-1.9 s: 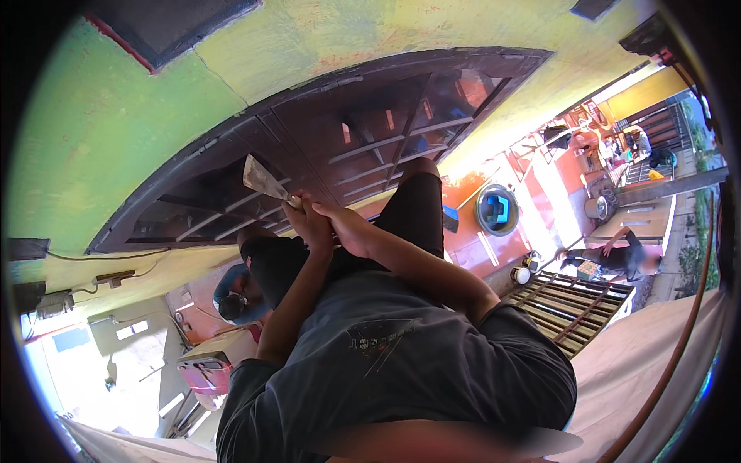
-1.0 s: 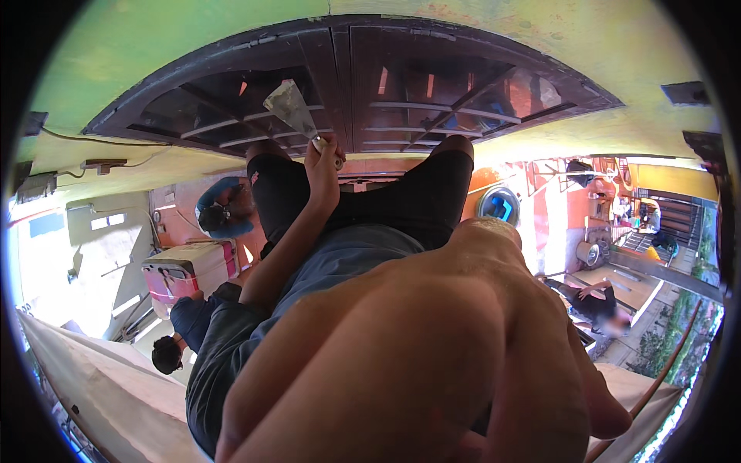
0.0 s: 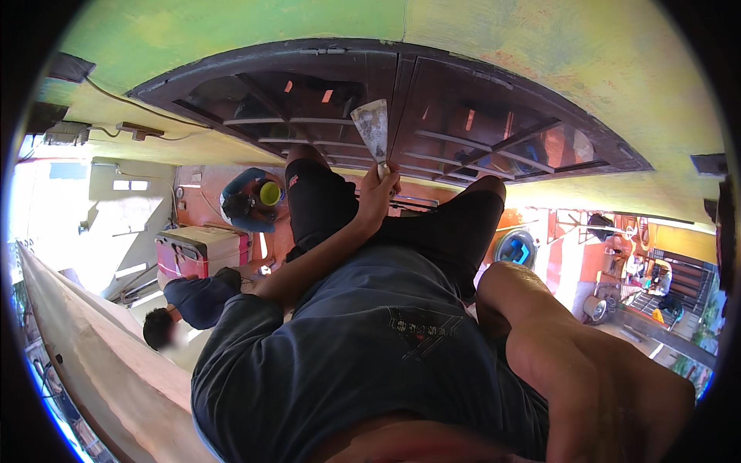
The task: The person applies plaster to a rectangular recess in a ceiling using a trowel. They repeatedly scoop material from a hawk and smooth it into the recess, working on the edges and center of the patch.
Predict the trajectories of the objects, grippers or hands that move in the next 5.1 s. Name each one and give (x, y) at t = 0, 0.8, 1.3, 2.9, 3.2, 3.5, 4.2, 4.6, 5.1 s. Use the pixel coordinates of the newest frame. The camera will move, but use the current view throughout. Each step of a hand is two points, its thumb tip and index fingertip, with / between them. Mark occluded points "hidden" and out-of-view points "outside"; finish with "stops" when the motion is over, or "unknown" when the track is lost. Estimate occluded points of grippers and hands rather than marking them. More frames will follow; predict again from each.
metal putty knife with pale handle: (375, 139) (377, 143) (364, 139) (370, 133) (428, 149) (468, 153) (447, 142) (453, 1) hidden
left hand: (395, 174)/(396, 171) (395, 176)/(396, 174) (385, 171)/(387, 169) (375, 164)/(382, 162) (403, 189)/(409, 168) (247, 148)/(224, 162) (299, 190)/(289, 190) (279, 49)/outside unknown

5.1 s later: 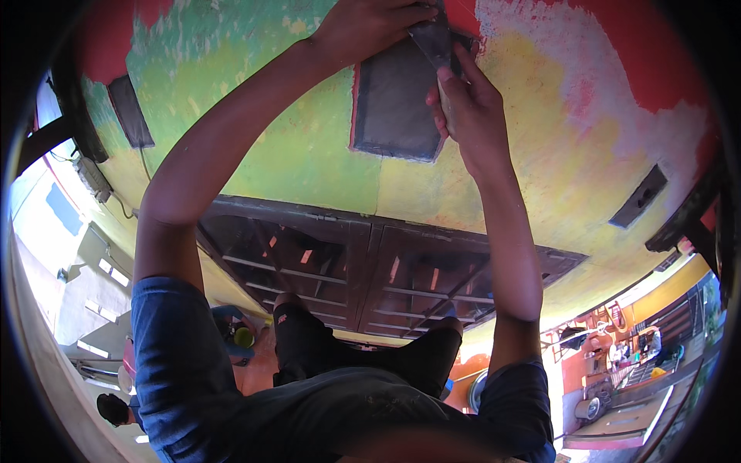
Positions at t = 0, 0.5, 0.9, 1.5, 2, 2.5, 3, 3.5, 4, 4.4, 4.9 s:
metal putty knife with pale handle: (437, 49) (476, 63) (469, 65) (467, 63) (466, 51) (472, 49) (474, 46) (472, 64) (475, 64) (477, 58) (478, 50)
left hand: (412, 29)/(438, 12) (446, 41)/(463, 32) (440, 37)/(461, 28) (431, 40)/(452, 30) (429, 21)/(451, 16) (437, 25)/(456, 19) (439, 20)/(457, 15) (445, 36)/(458, 28) (446, 30)/(460, 25) (439, 24)/(453, 20) (437, 17)/(455, 16)
right hand: (441, 70)/(446, 50) (498, 85)/(483, 57) (491, 78)/(479, 52) (482, 85)/(476, 63) (486, 74)/(476, 52) (491, 75)/(481, 52) (492, 67)/(481, 47) (492, 86)/(479, 60) (495, 80)/(486, 56) (492, 79)/(486, 59) (493, 69)/(485, 52)

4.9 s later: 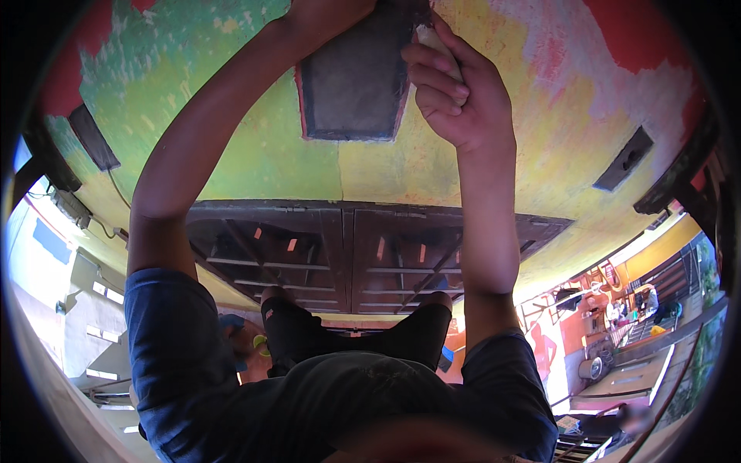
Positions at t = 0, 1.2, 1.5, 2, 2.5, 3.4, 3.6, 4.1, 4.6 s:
metal putty knife with pale handle: (421, 16) (427, 9) (429, 12) (434, 10) (430, 17) (433, 96) (433, 111) (444, 281) (418, 270)
left hand: outside outside outside outside outside outside (371, 83)/(391, 78) (417, 297)/(435, 306) (416, 295)/(433, 304)
right hand: (441, 35)/(428, 17) (453, 8)/(450, 21) (453, 17)/(452, 32) (455, 7)/(459, 25) (455, 11)/(457, 26) (449, 1)/(454, 19) (454, 138)/(428, 125) (433, 299)/(438, 293) (417, 296)/(422, 288)

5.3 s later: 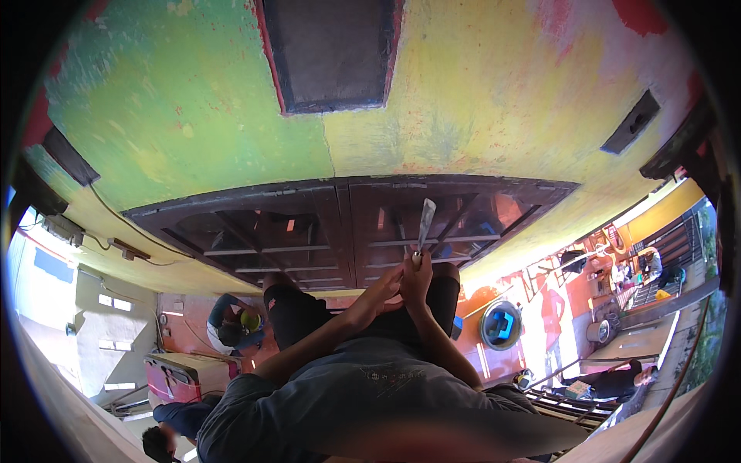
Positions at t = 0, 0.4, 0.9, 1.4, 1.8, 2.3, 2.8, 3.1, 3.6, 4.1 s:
metal putty knife with pale handle: (425, 226) (405, 76) outside outside outside outside outside outside outside outside
left hand: (393, 278)/(403, 269) (326, 122)/(331, 71) outside outside outside outside outside outside outside outside
right hand: (407, 254)/(409, 248) (424, 131)/(427, 86) (402, 4)/outside outside outside outside outside outside outside outside

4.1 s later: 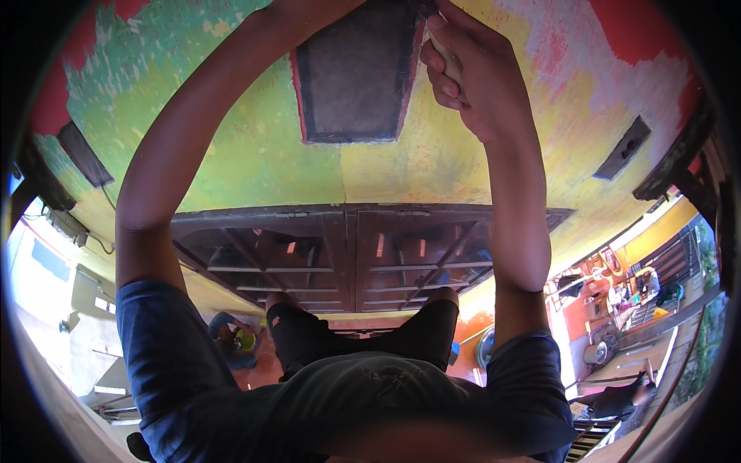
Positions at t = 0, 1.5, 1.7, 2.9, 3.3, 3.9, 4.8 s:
metal putty knife with pale handle: (426, 8) (433, 2) outside (412, 8) (415, 10) (409, 68) (443, 242)
left hand: outside outside outside outside outside (374, 47)/(385, 39) (373, 284)/(397, 301)
right hand: (432, 13)/outside (440, 18)/outside (422, 22)/outside (416, 17)/outside (420, 8)/outside (417, 104)/(418, 71) (424, 266)/(422, 264)

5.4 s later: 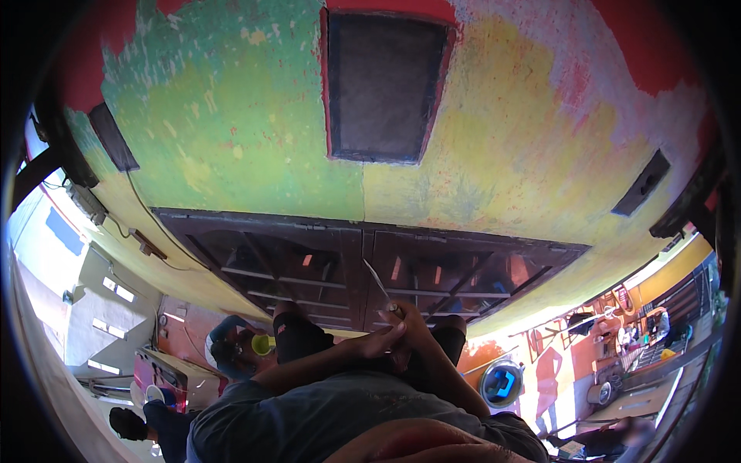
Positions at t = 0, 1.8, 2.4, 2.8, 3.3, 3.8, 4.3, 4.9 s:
metal putty knife with pale handle: (380, 285) (401, 292) (479, 275) (461, 168) (431, 40) (429, 39) (425, 43) (433, 30)
left hand: (400, 318)/(404, 355) (402, 309)/(407, 290) (419, 297)/(440, 310) (387, 224)/(408, 190) (391, 20)/(407, 7) (390, 4)/outside stops
right hand: (381, 312)/(388, 317) (391, 335)/(378, 297) (448, 282)/(444, 275) (458, 220)/(464, 182) (433, 73)/(441, 34) (431, 53)/(431, 24) (428, 46)/(433, 17) (426, 50)/(428, 33)

